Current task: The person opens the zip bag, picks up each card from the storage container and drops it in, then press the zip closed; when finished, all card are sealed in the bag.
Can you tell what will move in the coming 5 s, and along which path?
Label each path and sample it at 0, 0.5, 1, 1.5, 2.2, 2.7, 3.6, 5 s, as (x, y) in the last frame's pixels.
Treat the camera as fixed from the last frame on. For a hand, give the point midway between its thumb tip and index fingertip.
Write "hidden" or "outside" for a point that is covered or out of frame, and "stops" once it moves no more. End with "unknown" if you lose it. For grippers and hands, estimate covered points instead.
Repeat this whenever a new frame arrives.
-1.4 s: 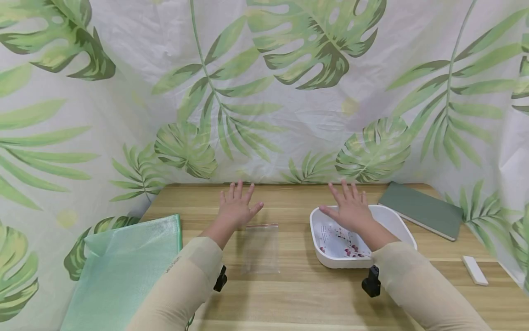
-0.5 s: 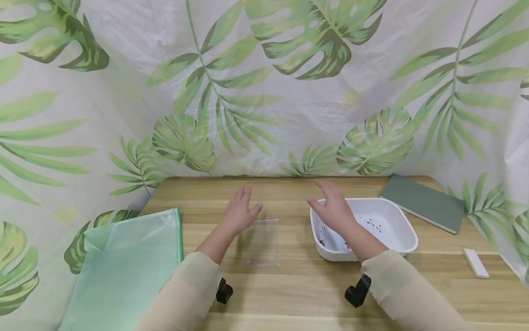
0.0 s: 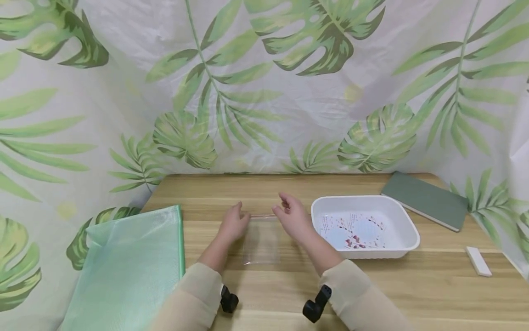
clear plastic zip bag: (262, 240) (262, 239) (262, 239) (263, 238) (262, 235) (271, 206) (274, 209) (281, 215)
left hand: (236, 206) (237, 216) (239, 221) (241, 222) (242, 213) (253, 200) (264, 206) (271, 205)
right hand: (268, 198) (267, 216) (267, 217) (265, 219) (266, 213) (276, 206) (272, 219) (270, 216)

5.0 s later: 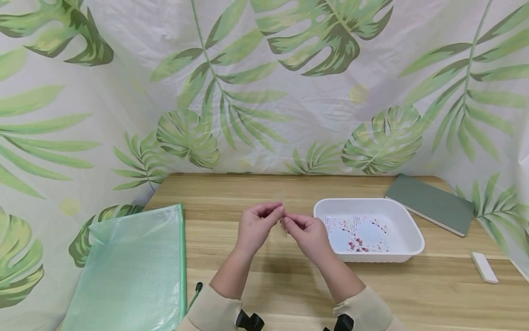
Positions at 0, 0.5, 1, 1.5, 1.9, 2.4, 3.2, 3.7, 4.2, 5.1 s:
left hand: (274, 206) (277, 210) (276, 212) (274, 212) (274, 214) (274, 214) (265, 217) (261, 219) (277, 219) (281, 221)
right hand: (273, 218) (275, 217) (274, 219) (275, 217) (275, 218) (277, 217) (287, 215) (294, 215) (289, 217) (283, 218)

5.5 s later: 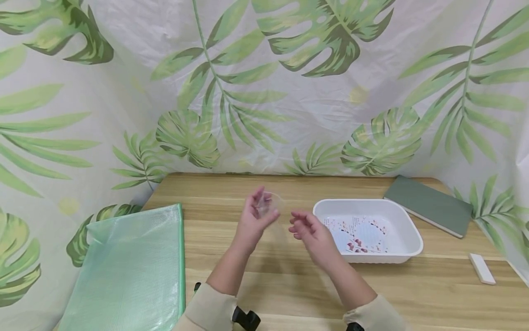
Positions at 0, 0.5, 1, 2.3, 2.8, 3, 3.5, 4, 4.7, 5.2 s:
clear plastic zip bag: (269, 210) (265, 214) (282, 225) (286, 227) (286, 228) (286, 228) (285, 228) (274, 225) (277, 229) (277, 229)
left hand: (262, 199) (244, 193) (278, 216) (284, 224) (287, 224) (285, 226) (281, 225) (272, 219) (274, 224) (274, 224)
right hand: (281, 217) (275, 240) (289, 225) (283, 229) (280, 229) (280, 229) (289, 223) (351, 196) (357, 225) (360, 212)

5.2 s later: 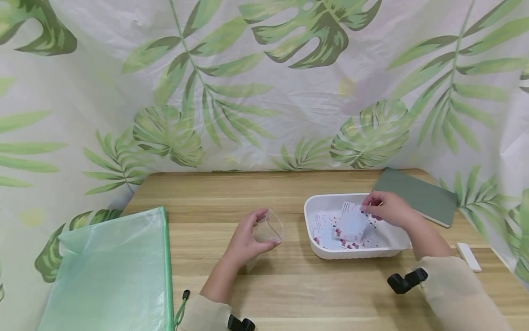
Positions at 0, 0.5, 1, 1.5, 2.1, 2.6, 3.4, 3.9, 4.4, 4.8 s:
pale blue floral card: (353, 223) (325, 197) (295, 212) (296, 218) (286, 223) (285, 225) (272, 228) stops
right hand: (351, 208) (336, 197) (308, 209) (306, 214) (295, 218) (293, 220) (275, 230) (275, 230) (331, 206) (348, 220)

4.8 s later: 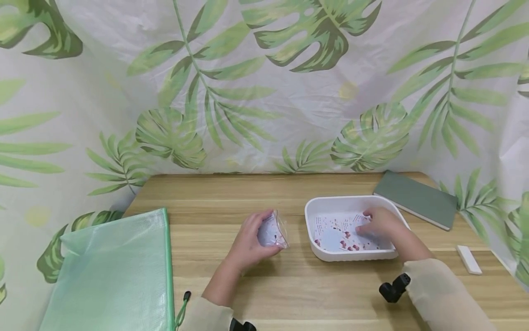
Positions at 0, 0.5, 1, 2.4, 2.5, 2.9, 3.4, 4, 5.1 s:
pale blue floral card: (360, 233) (359, 231) (362, 208) (300, 227) (297, 227) (290, 224) (283, 223) (274, 228) (272, 229)
right hand: (349, 222) (355, 217) (362, 197) (309, 217) (307, 217) (299, 220) (292, 225) (276, 232) (344, 227)

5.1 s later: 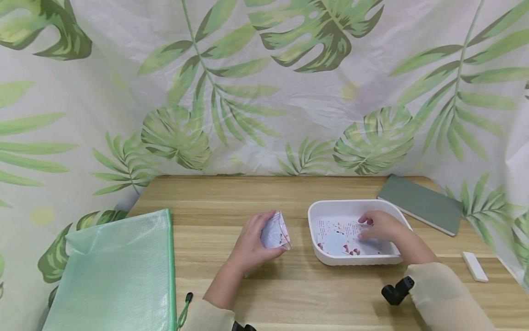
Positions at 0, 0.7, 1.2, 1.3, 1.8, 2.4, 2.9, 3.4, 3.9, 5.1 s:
pale blue floral card: (360, 238) (360, 237) (357, 236) (357, 236) (359, 235) (359, 212) (321, 217) (307, 226) (304, 230) (280, 232)
right hand: (348, 230) (353, 228) (352, 231) (353, 231) (353, 215) (360, 198) (330, 207) (316, 216) (311, 218) (283, 236)

